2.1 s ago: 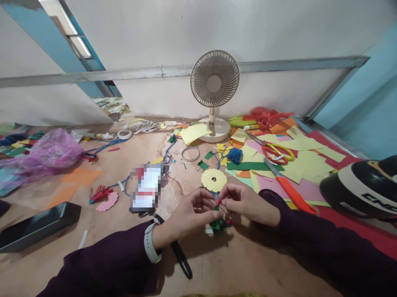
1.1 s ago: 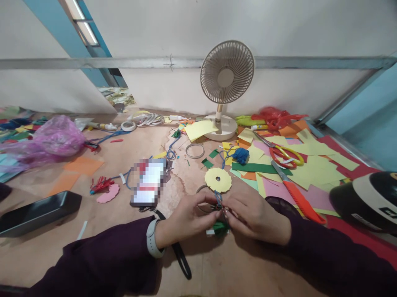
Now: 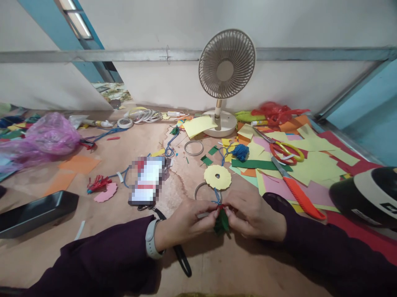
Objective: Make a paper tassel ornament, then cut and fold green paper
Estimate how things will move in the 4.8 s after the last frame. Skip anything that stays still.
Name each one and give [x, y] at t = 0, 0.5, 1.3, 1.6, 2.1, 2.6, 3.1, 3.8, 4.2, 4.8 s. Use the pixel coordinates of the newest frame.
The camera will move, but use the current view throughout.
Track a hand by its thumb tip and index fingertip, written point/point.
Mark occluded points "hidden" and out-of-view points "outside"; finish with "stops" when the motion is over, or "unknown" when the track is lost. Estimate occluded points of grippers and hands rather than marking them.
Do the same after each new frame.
scissors with red and yellow handles: [281, 149] [281, 149] [281, 149] [276, 145] [269, 156] [261, 170] [247, 192] [246, 193] [246, 194] [241, 196]
left hand: [218, 214]/[223, 217] [215, 211]/[218, 215] [209, 188]/[215, 194] [209, 184]/[213, 186] [207, 183]/[208, 184] [202, 177]/[206, 176] [198, 177]/[202, 175] [203, 185]/[204, 186] [204, 187]/[206, 186] [203, 186]/[203, 184]
right hand: [230, 210]/[227, 213] [224, 210]/[223, 215] [281, 173]/[284, 173] [286, 155]/[288, 154] unknown

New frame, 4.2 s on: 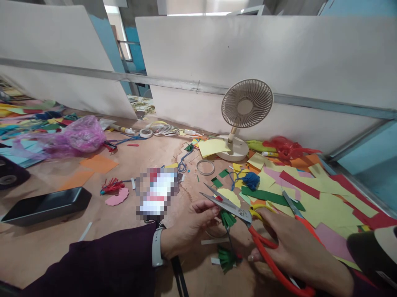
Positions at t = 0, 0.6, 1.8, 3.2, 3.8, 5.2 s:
yellow paper disc ornament with blue cord and green tassels: [228, 215] [228, 216] [227, 223] [234, 222] [213, 238] [202, 219]
scissors with red and yellow handles: [261, 227] [255, 228] [286, 194] hidden [321, 209] [321, 209]
left hand: [221, 210]/[220, 209] [219, 209]/[218, 207] [224, 258]/[222, 259] [243, 208]/[238, 193] [242, 216]/[222, 223] [228, 175]/[224, 186]
right hand: [253, 247]/[264, 235] [255, 248]/[252, 233] [284, 193]/[296, 201] [240, 172]/[235, 168] [240, 169]/[241, 165] [247, 163]/[247, 163]

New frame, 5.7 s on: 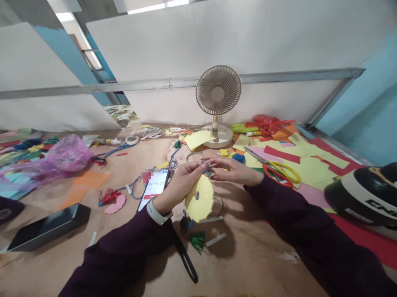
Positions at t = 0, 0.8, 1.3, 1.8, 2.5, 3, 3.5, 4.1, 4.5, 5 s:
yellow paper disc ornament with blue cord and green tassels: [199, 200] [207, 178] [210, 159] [218, 180] [217, 186] [211, 175] [213, 176] [219, 166] [221, 173] [202, 177]
left hand: [212, 164]/[212, 173] [215, 158]/[217, 161] [218, 128]/[219, 135] [226, 161]/[229, 165] [220, 163]/[223, 167] [214, 153]/[215, 158] [216, 153]/[218, 159] [198, 149]/[222, 162] [235, 210]/[239, 222] [237, 233]/[242, 241]
right hand: [213, 174]/[205, 165] [216, 97]/[216, 107] [231, 10]/[215, 33] [222, 56]/[217, 64] [217, 124]/[215, 123] [215, 171]/[212, 167] [211, 172]/[210, 169] [220, 160]/[216, 154] [223, 157]/[216, 154] [200, 167]/[195, 166]

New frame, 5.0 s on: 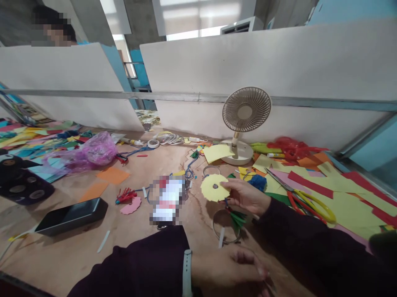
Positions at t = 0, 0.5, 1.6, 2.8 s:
yellow paper disc ornament with blue cord and green tassels: [219, 193] [195, 153] stops
scissors with red and yellow handles: [305, 201] hidden [306, 199] [311, 188]
left hand: [264, 272]/[265, 282] [264, 270]/[262, 278] [250, 245]/[246, 254] [255, 257]/[248, 266]
right hand: [221, 183]/[216, 181] [208, 163]/[206, 163] [294, 201]/[295, 198] [297, 230]/[297, 220]

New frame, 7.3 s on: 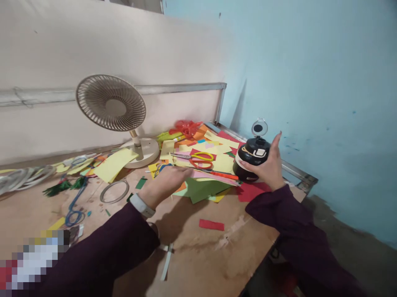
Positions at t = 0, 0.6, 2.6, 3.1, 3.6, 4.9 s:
stack of paper with light green top sheet: [202, 183] [195, 197] [121, 113] [154, 194] [177, 251] [155, 227]
left hand: [185, 175]/[191, 177] [175, 192]/[182, 192] unknown
right hand: [241, 163]/[281, 133] [217, 179]/[220, 151] [188, 176]/[182, 151] unknown

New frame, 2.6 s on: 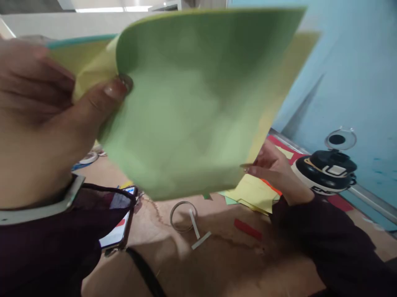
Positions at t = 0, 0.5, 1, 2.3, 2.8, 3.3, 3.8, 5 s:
stack of paper with light green top sheet: [198, 103] [206, 177] [211, 234] [197, 205] [198, 208] [194, 211] [195, 210] [199, 209]

